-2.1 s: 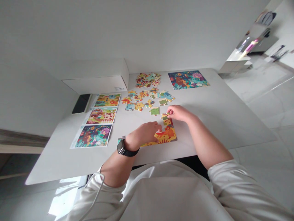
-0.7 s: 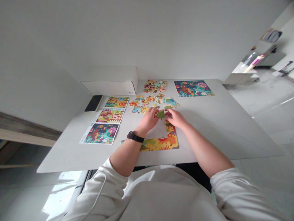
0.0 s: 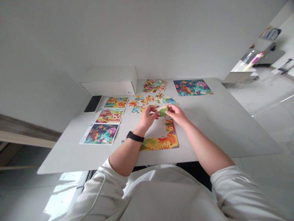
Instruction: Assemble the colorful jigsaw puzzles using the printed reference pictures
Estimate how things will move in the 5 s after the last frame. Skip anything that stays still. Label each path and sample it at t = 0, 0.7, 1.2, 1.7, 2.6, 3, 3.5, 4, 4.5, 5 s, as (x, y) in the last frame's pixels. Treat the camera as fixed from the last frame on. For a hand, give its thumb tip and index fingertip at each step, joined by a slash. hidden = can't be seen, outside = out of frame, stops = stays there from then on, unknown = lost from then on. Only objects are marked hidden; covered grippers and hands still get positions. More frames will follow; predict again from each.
green puzzle piece: (163, 112) (168, 111) (167, 115) (167, 116) (167, 116) (167, 117) (169, 117) (169, 116) (178, 114) (178, 114)
partly assembled yellow and orange puzzle: (163, 143) (163, 143) (163, 143) (163, 143) (163, 143) (163, 143) (163, 143) (162, 144) (172, 139) (171, 140)
left hand: (160, 111)/(155, 109) (163, 122)/(165, 115) (165, 127)/(168, 120) (166, 129)/(169, 120) (168, 129)/(168, 120) (166, 123)/(166, 114) (146, 137)/(142, 133) (141, 146)/(137, 143) (153, 142)/(148, 140) (151, 116)/(150, 110)
right hand: (164, 112)/(164, 108) (170, 113)/(170, 108) (169, 116)/(169, 111) (170, 116)/(168, 112) (171, 117)/(169, 115) (171, 118)/(168, 116) (168, 123)/(164, 115) (168, 140)/(163, 123) (178, 136)/(172, 120) (181, 103)/(178, 98)

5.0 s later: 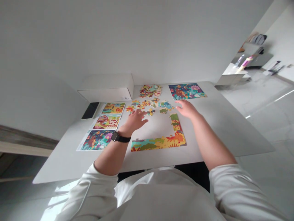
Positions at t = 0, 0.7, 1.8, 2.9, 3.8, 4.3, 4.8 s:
light blue and green puzzle piece: (162, 104) (162, 104) (162, 104) (160, 104) (159, 109) (157, 110) (160, 111)
left hand: (147, 120)/(146, 115) (149, 119)/(150, 114) (147, 117)/(144, 112) (147, 113)/(148, 113) (157, 110)/(152, 109) (157, 114)/(152, 113) (156, 116)/(154, 109)
right hand: (176, 107)/(173, 102) (170, 111)/(168, 110) (174, 105)/(172, 106) (163, 106)/(163, 103) (161, 111)/(165, 110) stops

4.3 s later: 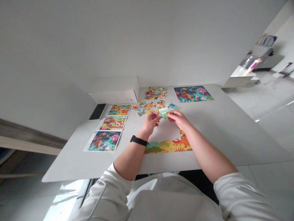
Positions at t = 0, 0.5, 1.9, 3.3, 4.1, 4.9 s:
light blue and green puzzle piece: (164, 112) (166, 113) (174, 120) stops
left hand: (163, 116)/(158, 115) (162, 118)/(160, 111) (169, 122)/(172, 119) (171, 122)/(170, 114) (173, 125)/(176, 121) (172, 124)/(175, 121)
right hand: (166, 114)/(169, 115) (168, 114)/(171, 114) (180, 118)/(177, 117) (176, 120)/(174, 117) stops

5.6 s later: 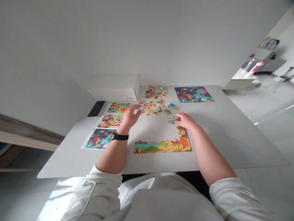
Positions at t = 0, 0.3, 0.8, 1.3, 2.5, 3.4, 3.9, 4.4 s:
blue and yellow puzzle piece: (173, 107) (173, 107) (173, 107) (173, 107) hidden (180, 110) hidden hidden
left hand: (140, 110)/(141, 107) (137, 116)/(139, 113) (143, 120)/(144, 116) (146, 121)/(147, 117) (144, 119)/(145, 113) (148, 118)/(150, 113) (146, 118)/(149, 114) (144, 116)/(144, 110)

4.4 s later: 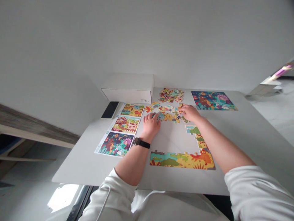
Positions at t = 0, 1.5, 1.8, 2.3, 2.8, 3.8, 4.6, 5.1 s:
cream, green and orange puzzle piece: (175, 110) (187, 114) (187, 123) (177, 125) (170, 127) stops
left hand: (159, 121)/(159, 114) (163, 121)/(165, 115) (170, 122)/(172, 117) (178, 126)/(176, 120) (166, 126)/(166, 122) (170, 128)/(171, 127) (156, 122)/(151, 117) (163, 124)/(162, 118)
right hand: (182, 112)/(178, 111) (187, 113)/(186, 108) (190, 121)/(190, 116) (191, 120)/(190, 119) (191, 119)/(189, 119) (195, 118)/(193, 117) (198, 117)/(196, 117) (191, 122)/(189, 120)

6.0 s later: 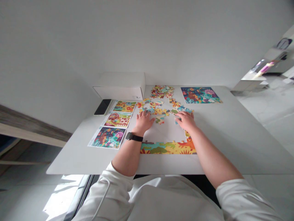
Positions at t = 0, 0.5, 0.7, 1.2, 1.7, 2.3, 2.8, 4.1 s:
left hand: (153, 119)/(151, 113) (155, 120)/(153, 113) (155, 119)/(152, 113) (157, 119)/(154, 113) (157, 121)/(155, 114) (157, 120)/(156, 115) (157, 120)/(155, 114) (164, 123)/(165, 117)
right hand: (176, 118)/(174, 116) (176, 119)/(174, 115) (176, 119)/(174, 116) (176, 119)/(174, 115) (176, 119)/(174, 115) (176, 119)/(174, 115) (175, 119)/(173, 115) (187, 115)/(185, 112)

